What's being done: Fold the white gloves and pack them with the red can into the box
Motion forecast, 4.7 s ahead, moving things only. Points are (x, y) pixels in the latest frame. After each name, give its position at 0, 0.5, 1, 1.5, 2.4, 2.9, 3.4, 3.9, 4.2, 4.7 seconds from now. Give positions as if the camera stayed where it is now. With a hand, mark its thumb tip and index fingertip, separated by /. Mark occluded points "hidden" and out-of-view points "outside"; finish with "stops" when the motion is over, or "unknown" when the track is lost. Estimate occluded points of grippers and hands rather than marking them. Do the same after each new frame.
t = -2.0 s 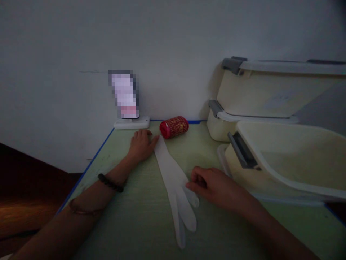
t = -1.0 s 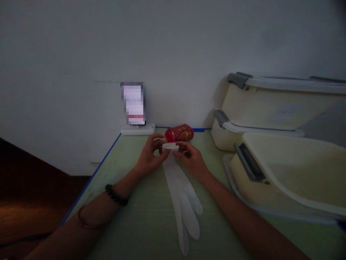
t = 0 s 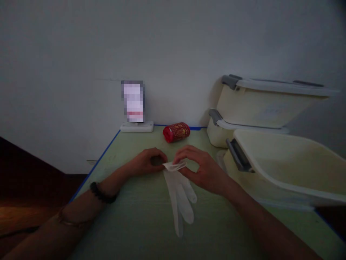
white glove: (178, 191) (173, 185) (172, 187) (173, 187) (174, 181) (174, 164) (174, 161) (173, 168) stops
left hand: (166, 168)/(167, 163) (164, 164)/(166, 164) (163, 166)/(168, 168) (161, 167)/(166, 169) (172, 158)/(168, 155) (172, 160)/(170, 149) (171, 159)/(170, 155) (173, 172)/(169, 153) (172, 179)/(173, 157) (172, 179)/(171, 159)
right hand: (179, 168)/(174, 166) (182, 193)/(175, 194) (182, 201)/(174, 202) (183, 204)/(175, 206) (182, 167)/(183, 151) (179, 152)/(178, 151) (176, 158)/(175, 148) (180, 163)/(176, 160) (183, 163)/(175, 161) (184, 173)/(174, 167)

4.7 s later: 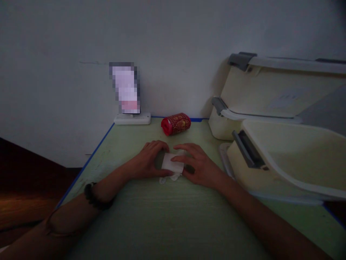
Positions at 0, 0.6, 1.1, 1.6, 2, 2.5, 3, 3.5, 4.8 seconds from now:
white glove: (172, 164) (173, 166) (175, 167) (174, 169) (174, 170) (174, 168) (178, 166) (181, 163) (214, 159)
left hand: (171, 174)/(170, 153) (169, 177)/(173, 156) (167, 180)/(175, 160) (169, 165)/(171, 162) (170, 180)/(170, 163) (172, 164)/(170, 158) (177, 161)/(173, 151) (177, 163)/(174, 156) (191, 153)/(187, 151)
right hand: (183, 168)/(173, 162) (186, 167)/(179, 165) (187, 171)/(181, 170) (188, 172)/(179, 165) (181, 172)/(175, 162) (185, 162)/(182, 151) (183, 161)/(182, 154) (193, 153)/(194, 150) (228, 153)/(222, 145)

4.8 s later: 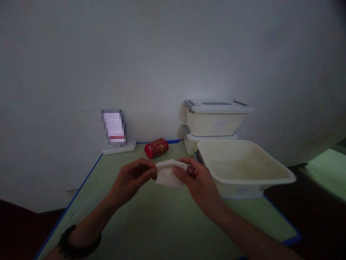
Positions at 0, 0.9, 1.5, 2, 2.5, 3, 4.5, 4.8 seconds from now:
white glove: (170, 173) (225, 158) (177, 171) (174, 173) (176, 186) (172, 187) (165, 188) (167, 188)
open cream plastic box: (242, 166) (224, 170) (167, 187) (166, 188) (168, 194) (168, 193) hidden (165, 193)
left hand: (157, 172)/(155, 171) (201, 157)/(194, 149) (130, 172)/(130, 157) (144, 153)/(146, 150) (147, 153)/(151, 159) (148, 154)/(152, 159) unknown
right hand: (175, 168)/(175, 164) (249, 142)/(240, 140) (174, 159)/(172, 156) (166, 159)/(163, 157) (164, 173)/(161, 170) (165, 175)/(162, 173) (163, 191)/(160, 190) (167, 182)/(165, 184)

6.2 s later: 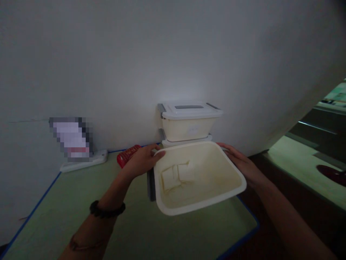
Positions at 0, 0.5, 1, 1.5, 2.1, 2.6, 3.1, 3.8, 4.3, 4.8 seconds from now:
red can-shaped roll with patterned wrapper: (128, 155) (128, 155) (132, 157) (98, 178) (111, 195) (114, 190) (106, 204) (105, 197) (113, 200) (114, 201)
left hand: (164, 152)/(163, 157) (154, 153)/(154, 152) (133, 166)/(129, 152) (93, 181)/(91, 176) (105, 193)/(117, 176) (103, 191)/(107, 174) (93, 203)/(103, 182) (99, 226)/(100, 177) (98, 217)/(114, 180) (103, 216)/(116, 181)
right hand: (223, 152)/(216, 146) (222, 148)/(218, 144) (162, 174)/(154, 174) (115, 207)/(114, 183) (109, 215)/(130, 174) (127, 191)/(128, 177) (104, 218)/(118, 182) (104, 225)/(126, 178) (117, 206)/(127, 181) (116, 207)/(127, 180)

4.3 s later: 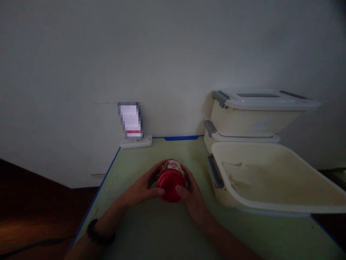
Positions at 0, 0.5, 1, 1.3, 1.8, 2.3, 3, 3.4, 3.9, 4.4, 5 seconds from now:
red can-shaped roll with patterned wrapper: (171, 181) (172, 181) (164, 167) (173, 171) (171, 175) (159, 167) (164, 177) (162, 172) (173, 174) (168, 175) (165, 188)
left hand: (164, 193)/(168, 162) (165, 192)/(169, 163) (166, 188)/(156, 152) (171, 198)/(165, 167) (169, 188)/(168, 175) (152, 166)/(158, 159) (158, 175)/(160, 160) (159, 170)/(154, 154) (172, 189)/(165, 163) (166, 181)/(163, 166) (174, 213)/(166, 165)
right hand: (177, 187)/(180, 166) (177, 188)/(180, 165) (183, 177)/(174, 167) (178, 185)/(181, 167) (174, 196)/(182, 167) (173, 188)/(181, 165) (175, 186)/(181, 180) (181, 179)/(177, 167) (185, 173)/(182, 163) (176, 182)/(183, 162) (183, 176)/(173, 173)

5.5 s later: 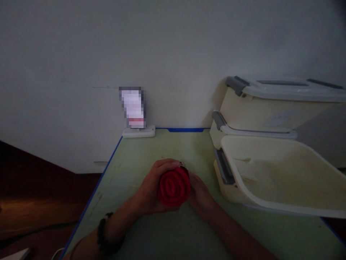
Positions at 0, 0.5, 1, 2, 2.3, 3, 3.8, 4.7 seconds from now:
red can-shaped roll with patterned wrapper: (174, 186) (171, 179) (167, 174) (305, 152) (334, 161) (199, 146) (194, 157) (191, 163)
open cream plastic box: (282, 176) (282, 176) (282, 176) (282, 176) (297, 182) (171, 165) stops
left hand: (181, 204)/(178, 165) (170, 174)/(177, 159) (169, 178)/(165, 148) (234, 150)/(210, 137) (230, 156)/(217, 143) (137, 152)/(139, 144) (156, 131)/(158, 133) (156, 133)/(159, 133)
right hand: (187, 172)/(176, 164) (183, 172)/(177, 163) (165, 200)/(174, 165) (294, 165)/(294, 136) (324, 170)/(316, 141) (200, 140)/(195, 132) (201, 179)/(185, 146) (184, 153)/(190, 147)

